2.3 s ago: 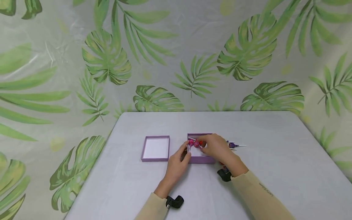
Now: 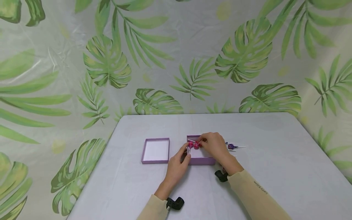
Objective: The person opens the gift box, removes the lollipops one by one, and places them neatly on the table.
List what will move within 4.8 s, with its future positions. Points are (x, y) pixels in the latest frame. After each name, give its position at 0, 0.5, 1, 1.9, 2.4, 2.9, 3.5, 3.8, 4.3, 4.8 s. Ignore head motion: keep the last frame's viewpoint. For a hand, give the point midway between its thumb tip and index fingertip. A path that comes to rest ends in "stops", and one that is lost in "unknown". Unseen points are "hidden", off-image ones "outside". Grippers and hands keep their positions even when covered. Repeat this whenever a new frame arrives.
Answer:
pink lollipop: (196, 146) (197, 144) (200, 141) (214, 139) (224, 143) (230, 149) (231, 152) stops
right hand: (201, 141) (203, 139) (208, 135) (224, 135) (234, 139) (240, 144) (242, 148) (244, 150) stops

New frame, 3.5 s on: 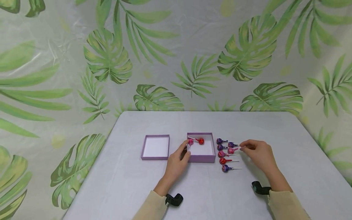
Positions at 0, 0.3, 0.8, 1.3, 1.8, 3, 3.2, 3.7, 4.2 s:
right hand: (243, 146) (244, 148) (244, 150) (244, 150) (245, 146) (221, 138) (218, 137) (208, 138) (203, 142)

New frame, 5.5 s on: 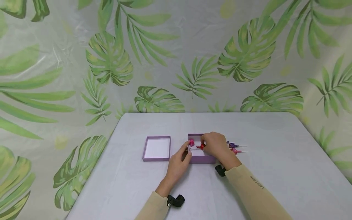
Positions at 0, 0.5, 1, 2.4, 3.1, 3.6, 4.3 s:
red lollipop: (202, 146) (202, 146) (203, 150) (204, 143) (212, 139) (221, 142) (233, 153)
right hand: (205, 146) (204, 147) (206, 148) (211, 137) (221, 133) (231, 135) (243, 147)

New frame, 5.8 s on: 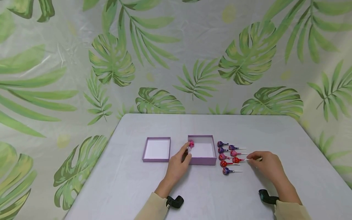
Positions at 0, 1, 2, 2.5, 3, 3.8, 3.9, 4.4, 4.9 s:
right hand: (249, 159) (252, 158) (235, 144) (221, 141) (207, 141) (195, 141) (195, 142) (195, 143) (194, 145)

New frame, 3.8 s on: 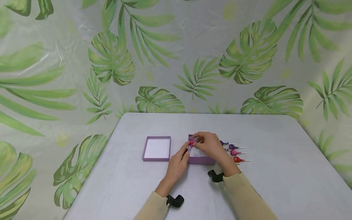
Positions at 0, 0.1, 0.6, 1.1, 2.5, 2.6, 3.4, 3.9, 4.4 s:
pink lollipop: (191, 142) (191, 142) (192, 143) (191, 144) (192, 144) (193, 143) (192, 138) (197, 133) (208, 131)
right hand: (195, 140) (195, 141) (195, 142) (194, 144) (193, 145) (193, 144) (195, 137) (200, 133) (211, 131)

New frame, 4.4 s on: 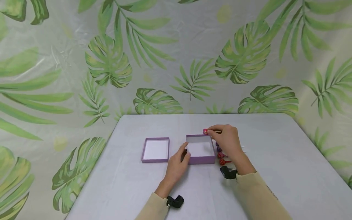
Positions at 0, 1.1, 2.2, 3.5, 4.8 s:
pink lollipop: (206, 131) (228, 137) (238, 152) (235, 164) (237, 164)
right hand: (209, 130) (234, 135) (245, 148) (242, 160) (252, 164)

